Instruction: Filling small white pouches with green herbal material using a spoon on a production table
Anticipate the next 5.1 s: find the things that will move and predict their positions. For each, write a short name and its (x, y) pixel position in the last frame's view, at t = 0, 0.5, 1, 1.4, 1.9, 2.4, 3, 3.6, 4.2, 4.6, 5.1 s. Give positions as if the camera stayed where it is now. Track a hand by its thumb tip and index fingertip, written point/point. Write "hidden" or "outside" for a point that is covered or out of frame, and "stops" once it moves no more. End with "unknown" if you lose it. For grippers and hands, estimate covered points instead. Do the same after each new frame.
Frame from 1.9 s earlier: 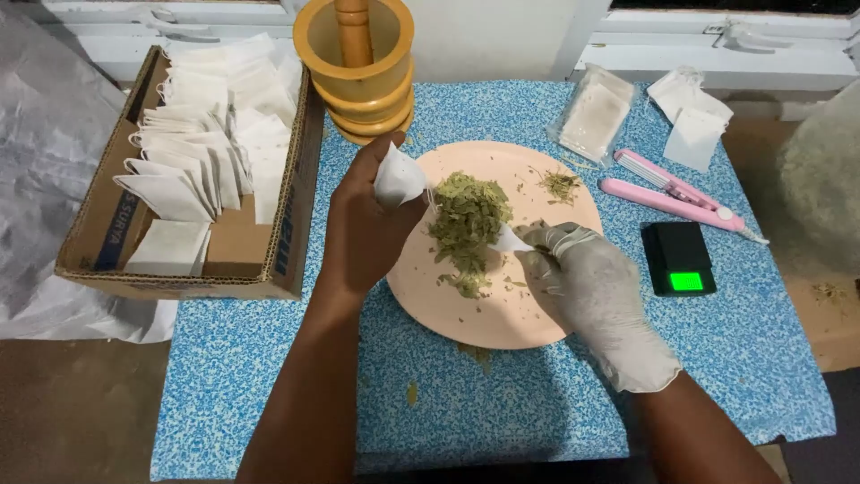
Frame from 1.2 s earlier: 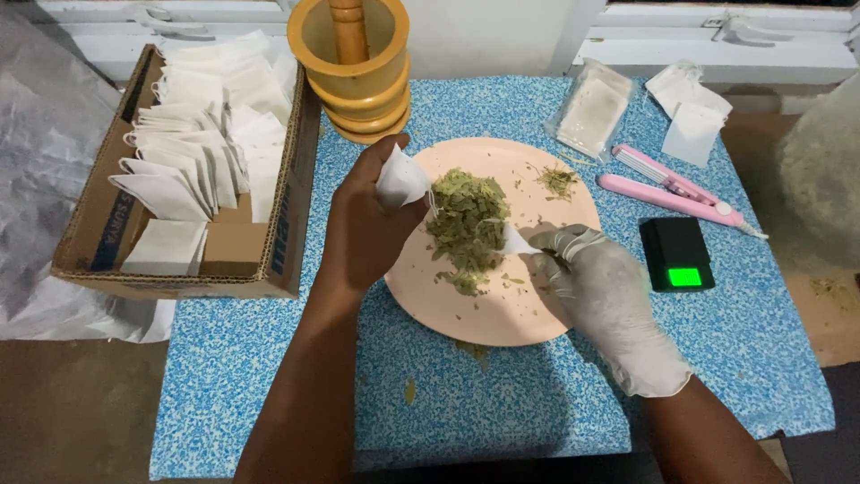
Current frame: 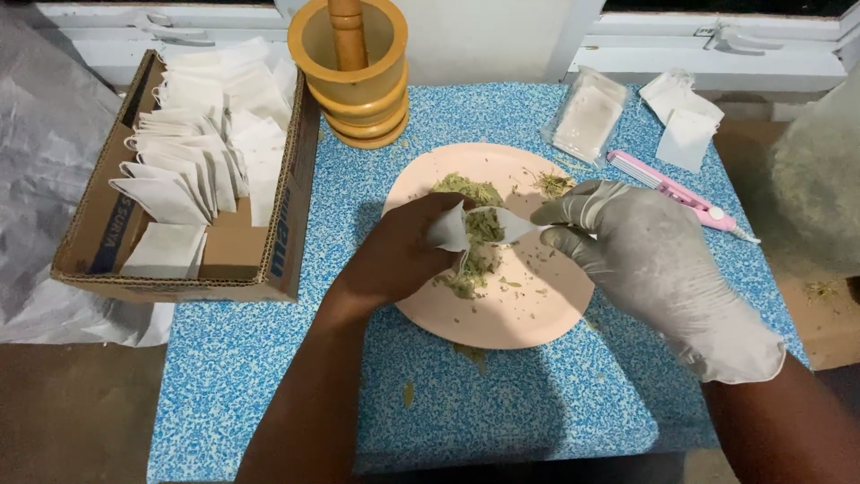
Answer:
small white drawstring pouch: (450, 229) (460, 242) (477, 248) (480, 244) (485, 238) (415, 218) (441, 220) (465, 197) (475, 209) stops
white plastic spoon: (515, 227) (505, 230) (505, 231) (511, 229) (514, 218) (517, 209) (506, 225) (493, 241) (494, 239) (495, 235) (490, 242)
left hand: (456, 253)/(474, 201) (471, 266)/(486, 206) (482, 275)/(503, 213) (475, 276)/(501, 205) (480, 273)/(496, 197) (418, 200)/(453, 156) (394, 192)/(464, 148) (441, 202)/(436, 185) (449, 203)/(451, 199) (439, 193)/(441, 192) (457, 208)/(457, 208)
right hand: (546, 241)/(541, 212) (538, 229)/(519, 219) (555, 190)/(568, 211) (587, 181)/(583, 210) (655, 125)/(630, 130) (541, 213)/(551, 214) (465, 238)/(459, 210) (486, 215)/(486, 205) (477, 214)/(480, 203) (496, 212)/(502, 200) (477, 222)/(483, 216)

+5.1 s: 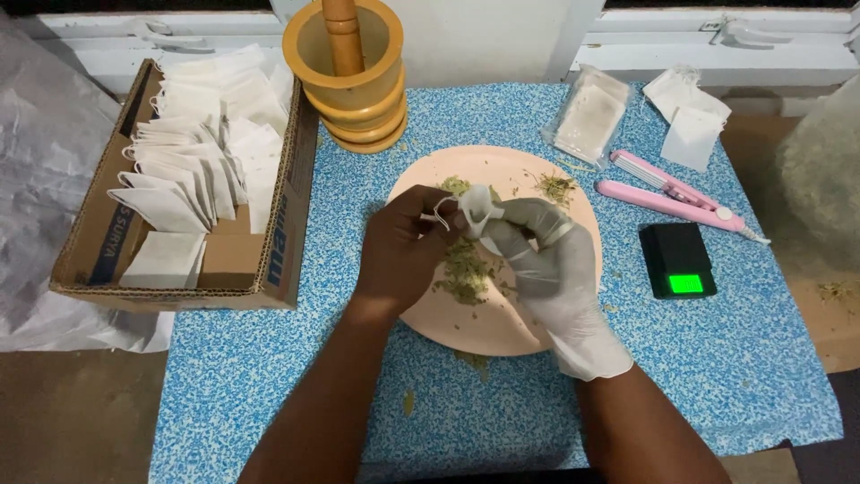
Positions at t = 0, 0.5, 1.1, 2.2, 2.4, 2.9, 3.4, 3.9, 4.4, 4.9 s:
small white drawstring pouch: (474, 211) (476, 209) (474, 209) (416, 190) (414, 189) (417, 189) (422, 188) (429, 200) (461, 231) (462, 232)
white plastic spoon: (492, 246) (496, 246) (498, 239) (537, 187) (526, 175) (505, 202) (494, 213) (523, 197) (527, 200) (513, 207)
left hand: (457, 212)/(457, 211) (448, 207)/(454, 205) (465, 230)/(467, 213) (400, 185)/(403, 176) (398, 186)/(404, 179) (400, 180)/(408, 183) (399, 186)/(401, 181) (408, 187)/(420, 198) (450, 223)/(463, 222) (457, 235)/(455, 232)
right hand: (478, 226)/(484, 220) (488, 223)/(488, 217) (490, 216)/(497, 208) (584, 195)/(578, 193) (593, 167)/(590, 177) (540, 206)/(540, 199) (507, 224)/(504, 213) (541, 202)/(533, 189) (559, 199)/(543, 183) (545, 200)/(543, 189)

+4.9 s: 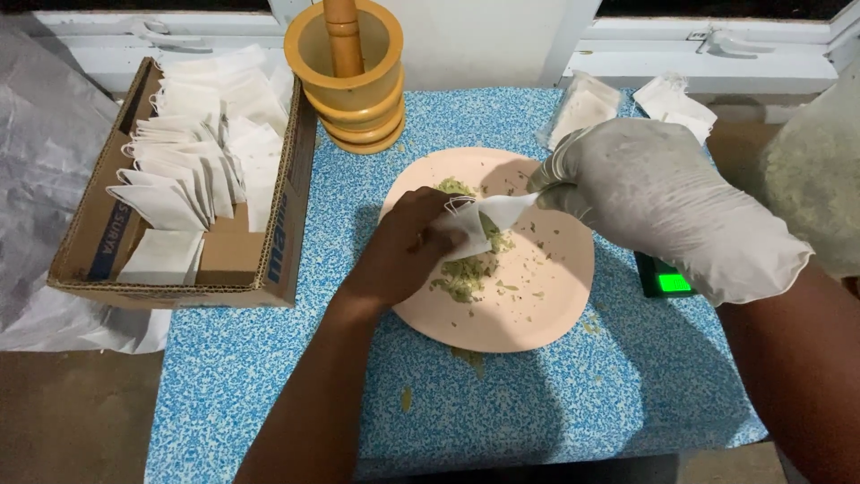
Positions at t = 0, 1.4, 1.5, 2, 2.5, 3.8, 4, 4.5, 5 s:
small white drawstring pouch: (461, 231) (466, 231) (466, 231) (465, 218) (461, 219) (456, 222) (464, 211) (451, 211) (454, 218)
white plastic spoon: (511, 207) (505, 211) (506, 210) (499, 190) (498, 177) (489, 198) (497, 177) (503, 166) (485, 198)
left hand: (456, 233)/(454, 231) (473, 263)/(468, 211) (474, 262)/(470, 195) (483, 252)/(474, 176) (439, 208)/(447, 206) (436, 201)/(445, 196) (428, 198)/(439, 195) (430, 195)/(436, 199) (435, 200)/(443, 201)
right hand: (542, 200)/(539, 190) (577, 206)/(575, 203) (612, 160)/(603, 212) (607, 153)/(584, 193) (510, 137)/(593, 177) (549, 145)/(572, 213) (612, 131)/(589, 194) (592, 102)/(609, 166) (561, 145)/(559, 210)

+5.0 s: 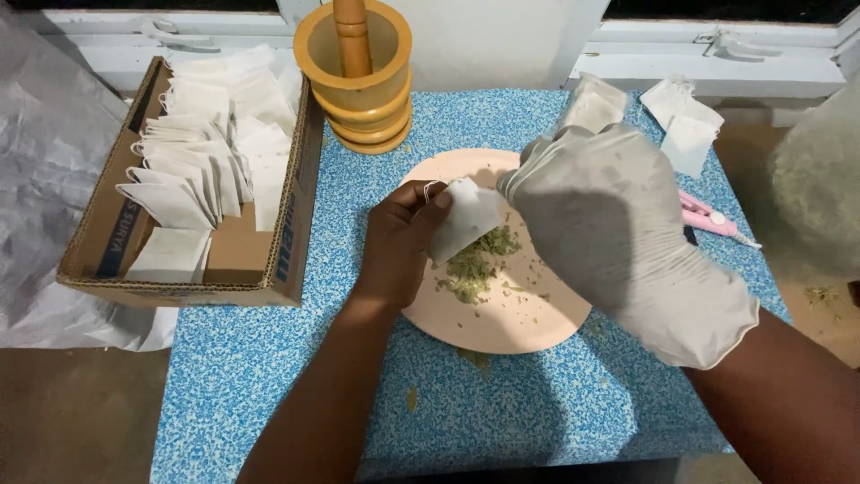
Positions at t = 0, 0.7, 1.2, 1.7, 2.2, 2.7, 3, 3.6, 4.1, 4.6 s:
small white drawstring pouch: (465, 218) (469, 212) (442, 198) (452, 198) (474, 209) (484, 207) (482, 209) (481, 204) (477, 213) (474, 216)
white plastic spoon: (499, 198) (511, 181) (519, 200) hidden hidden hidden hidden hidden hidden hidden
left hand: (446, 199)/(454, 201) (443, 197)/(449, 197) (409, 180)/(422, 181) (418, 182)/(430, 185) (444, 197)/(449, 195) (434, 193)/(438, 186) (447, 197)/(446, 190) (483, 223)/(472, 217) (433, 191)/(436, 172) (453, 205)/(452, 187)
right hand: (576, 145)/(573, 210) (557, 168)/(589, 174) (550, 217)/(550, 208) (476, 196)/(468, 190) (490, 203)/(488, 197) (491, 201)/(492, 194) (489, 203)/(486, 194) (488, 207)/(486, 197) (488, 203)/(491, 195) (479, 209)/(485, 198)

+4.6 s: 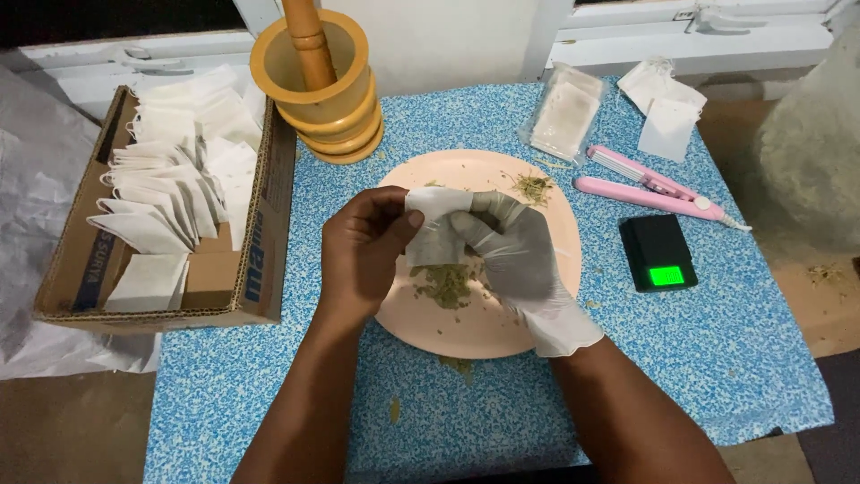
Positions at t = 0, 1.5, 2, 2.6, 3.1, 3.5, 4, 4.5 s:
small white drawstring pouch: (437, 225) (479, 207) (619, 229) (607, 240) (606, 213) (597, 226) (618, 239) (642, 233)
left hand: (414, 215)/(412, 197) (396, 202)/(401, 184) (457, 237)/(460, 208) (606, 246)/(600, 215) (602, 217)/(593, 193) (587, 232)/(580, 208) (611, 242)/(602, 216) (628, 252)/(608, 213)
right hand: (440, 217)/(448, 205) (490, 225)/(500, 202) (634, 252)/(645, 225) (622, 261)/(629, 232) (722, 270)/(697, 258) (719, 271)/(689, 270) (674, 274)/(674, 248) (661, 258)/(673, 233)

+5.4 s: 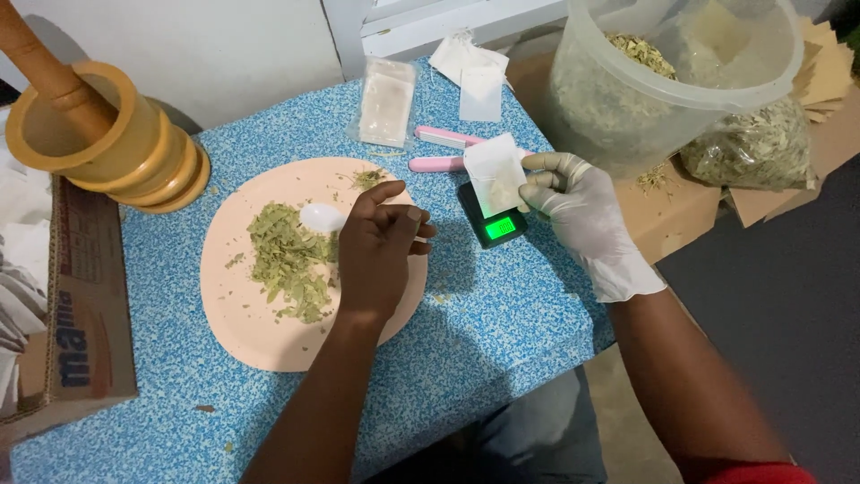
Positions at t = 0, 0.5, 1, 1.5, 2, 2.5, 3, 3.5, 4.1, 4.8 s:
small white drawstring pouch: (496, 175) (488, 181) (488, 191) (488, 191) (488, 191) (488, 191) (488, 191) (488, 191) (487, 190) (498, 168)
right hand: (519, 193)/(518, 166) (515, 195)/(515, 171) (523, 189)/(526, 174) (533, 190)/(530, 179) (540, 185)/(537, 175) (539, 185)/(537, 176) (539, 187)/(538, 176) (530, 190)/(530, 179) (513, 196)/(517, 183) (527, 187)/(536, 170)

